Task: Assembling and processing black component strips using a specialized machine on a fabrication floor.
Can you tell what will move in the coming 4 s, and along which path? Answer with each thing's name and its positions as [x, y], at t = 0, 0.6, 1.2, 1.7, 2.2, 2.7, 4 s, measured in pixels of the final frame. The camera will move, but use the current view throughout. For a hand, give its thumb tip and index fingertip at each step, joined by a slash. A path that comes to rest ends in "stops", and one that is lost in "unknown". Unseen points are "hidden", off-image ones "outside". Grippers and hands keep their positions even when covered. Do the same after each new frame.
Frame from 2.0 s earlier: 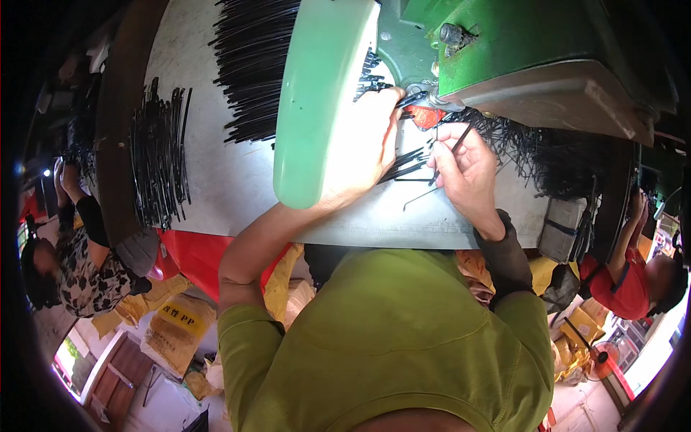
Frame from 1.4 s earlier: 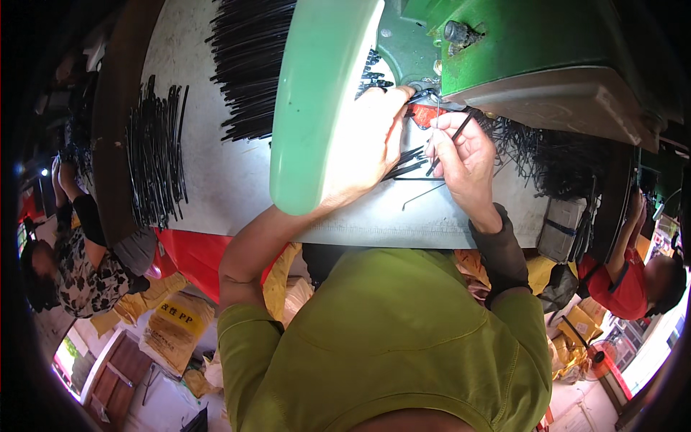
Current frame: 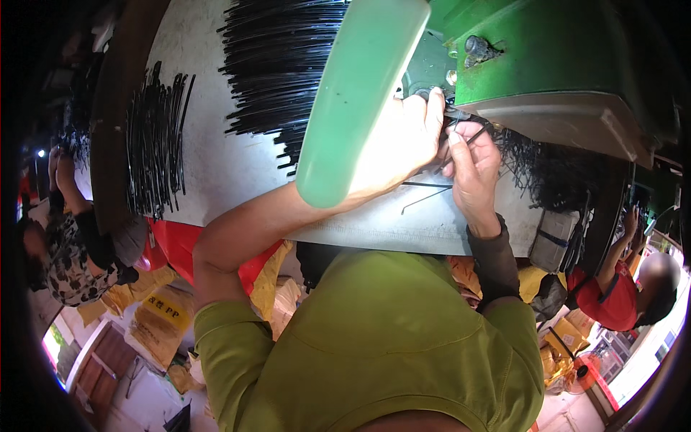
long black rib strip: [445, 117] [417, 122] [432, 94] [436, 92] [445, 96] [457, 140] [432, 196]
short black strip: [464, 146] [429, 130] hidden hidden hidden hidden hidden
left hand: [402, 129]/[427, 101] [380, 141]/[382, 160] [423, 108]/[418, 96] [408, 88]/[417, 87] [410, 92]/[418, 91] [416, 107]/[425, 110] [439, 163]/[440, 165]
right hand: [451, 134]/[447, 131] [447, 115]/[423, 116] [512, 121]/[497, 108] [511, 123]/[498, 105] [513, 129]/[499, 117] [552, 174]/[554, 166] [552, 167]/[556, 156]

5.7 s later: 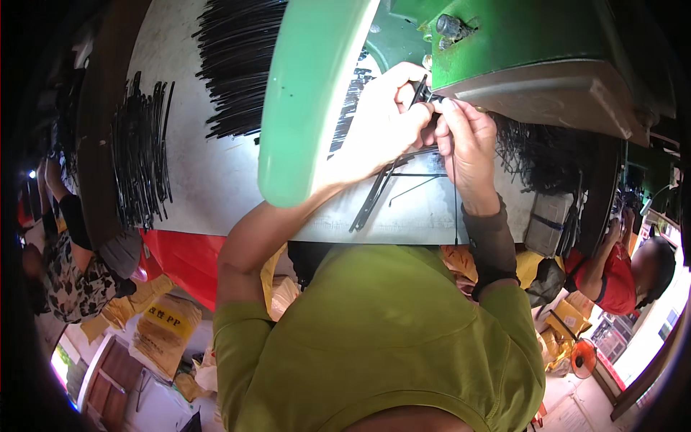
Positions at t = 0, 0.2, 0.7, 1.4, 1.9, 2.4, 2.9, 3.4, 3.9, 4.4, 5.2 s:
long black rib strip: [389, 167] [386, 165] [385, 161] [384, 162] [384, 156] [396, 160] [398, 155] [398, 158] [194, 172] [165, 139] [165, 139]
thin black rod: [455, 178] [447, 177] [463, 175] [459, 174] [425, 169] [412, 185] [414, 181] [414, 186] hidden hidden hidden
thin hooked wire: [412, 188] [412, 188] [412, 188] [412, 188] [412, 188] [412, 188] [412, 188] [412, 188] [412, 188] [411, 182] [410, 172]
left hand: [431, 108]/[432, 99] [429, 105]/[432, 102] [422, 106]/[428, 100] [423, 106]/[429, 102] [429, 110]/[425, 99] [431, 107]/[412, 97] [428, 101]/[406, 97] [430, 101]/[429, 95] [190, 106]/[187, 94] [308, 96]/[305, 86] [298, 91]/[297, 87]
right hand: [442, 106]/[433, 113] [444, 103]/[436, 119] [449, 101]/[440, 122] [448, 101]/[437, 121] [427, 135]/[418, 159] [417, 147]/[410, 173] [421, 139]/[411, 165] [425, 138]/[412, 165] [430, 187]/[429, 176] [434, 184]/[435, 176] [423, 179]/[424, 169]

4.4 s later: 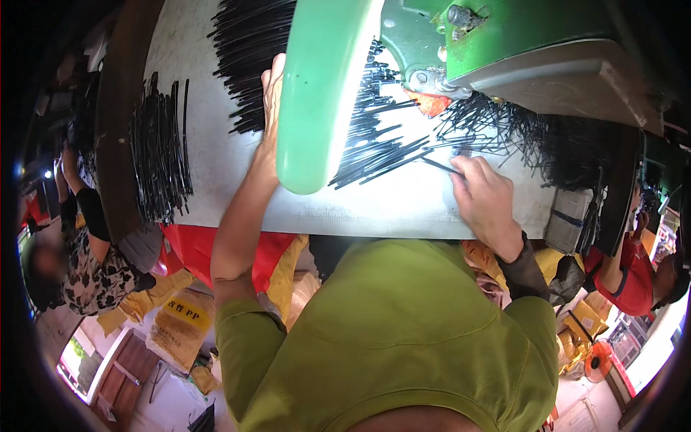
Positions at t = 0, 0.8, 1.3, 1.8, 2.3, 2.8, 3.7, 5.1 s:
short black strip: [443, 167] [439, 159] [439, 175] [452, 127] [460, 131] stops
thin hooked wire: [429, 175] [432, 163] [435, 137] [437, 107] [448, 104] stops
long black rib strip: hidden hidden hidden [418, 80] [436, 83] [447, 88] stops
left hand: [328, 89]/[325, 79] [318, 85]/[317, 80] [334, 91]/[345, 74] [387, 101]/[401, 79] [396, 105]/[415, 85] [414, 102]/[427, 91] stops
right hand: [455, 177]/[456, 168] [444, 172]/[445, 162] [446, 177]/[449, 173] [433, 129]/[434, 117] [445, 127]/[440, 116] [451, 123]/[448, 113] stops

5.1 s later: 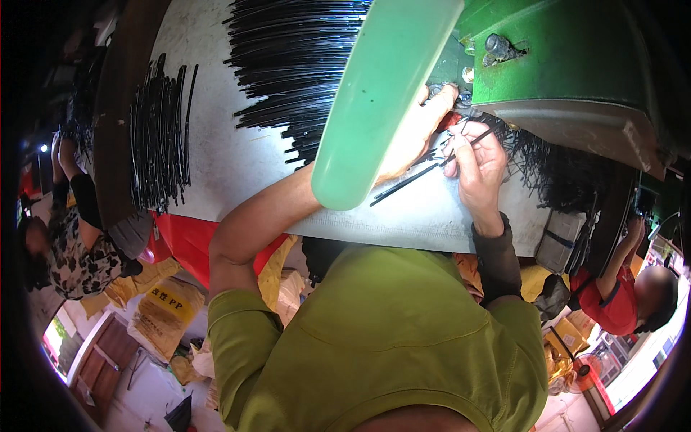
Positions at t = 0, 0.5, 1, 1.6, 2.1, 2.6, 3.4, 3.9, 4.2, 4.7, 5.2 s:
short black strip: [468, 147] [468, 147] [475, 145] [444, 132] hidden hidden hidden hidden hidden hidden hidden
long black rib strip: [458, 107] [457, 111] [457, 124] [420, 119] [447, 108] [443, 85] [443, 87] [448, 109] [470, 150] [474, 183] [469, 191]
left hand: [427, 118]/[440, 102] [429, 123]/[438, 103] [431, 127]/[436, 94] [397, 138]/[395, 151] [382, 102]/[396, 103] [423, 92]/[420, 85] [412, 76]/[420, 78] [400, 71]/[412, 77] [428, 108]/[435, 109] [441, 137]/[445, 143] [441, 148]/[443, 154]
right hand: [457, 138]/[452, 129] [460, 138]/[454, 130] [472, 136]/[455, 139] [451, 122]/[432, 118] [515, 129]/[503, 118] [520, 120]/[505, 110] [510, 119]/[499, 116] [498, 123]/[480, 121] [550, 183]/[556, 171] [549, 182]/[555, 164] [573, 200]/[590, 179]

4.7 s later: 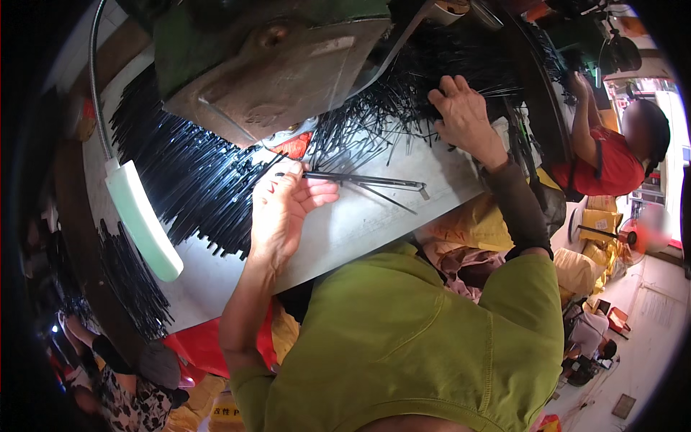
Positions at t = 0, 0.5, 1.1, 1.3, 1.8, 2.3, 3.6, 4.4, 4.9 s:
long black rib strip: [351, 178] [354, 187] [352, 206] [347, 217] [300, 221] [288, 216] [283, 211] [298, 189] [299, 195]
thin black rod: hidden hidden hidden hidden hidden [361, 193] [353, 182] [319, 208] [325, 212]
left hand: [294, 166]/[307, 165] [301, 174]/[313, 174] [307, 189]/[316, 192] [304, 192]/[313, 196] [283, 183]/[291, 191] [293, 148]/[296, 150] [292, 142]/[292, 137] [296, 131]/[289, 119] [295, 128]/[293, 123]
right hand: [445, 119]/[436, 100] [478, 116]/[477, 85] [463, 116]/[462, 112] [457, 114]/[455, 111] [339, 170]/[332, 157] [306, 139]/[305, 142] [311, 126]/[311, 143] [304, 161]/[306, 189] [307, 159]/[308, 190]

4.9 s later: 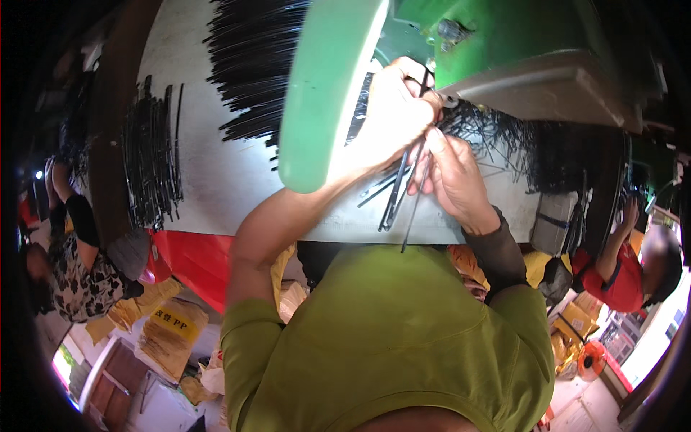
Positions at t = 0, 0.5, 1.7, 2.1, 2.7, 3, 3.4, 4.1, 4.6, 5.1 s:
long black rib strip: [405, 160] [331, 161] [188, 151] stops
long black rib strip: hidden hidden [395, 168] [391, 159] [394, 121] [408, 111] [410, 110] [432, 104] [426, 104] [425, 99]
thin hooked wire: hidden hidden [435, 157] [443, 169] [418, 144] [423, 143] [428, 153] [458, 137] [451, 135] [437, 145]
left hand: [433, 96]/[433, 91] [342, 82]/[338, 71] [388, 187]/[385, 180] [377, 177]/[378, 174] [375, 137]/[386, 124] [388, 124]/[391, 115] [391, 120]/[398, 111] [412, 111]/[423, 102] [405, 106]/[417, 99] [416, 107]/[421, 103]
right hand: [429, 131]/[412, 159] [455, 179]/[454, 171] [440, 161]/[434, 160] [437, 156]/[431, 162] [422, 148]/[415, 151] [421, 139]/[413, 138] [422, 130]/[415, 130] [449, 109]/[441, 109] [446, 103]/[438, 109] [433, 125]/[427, 135]

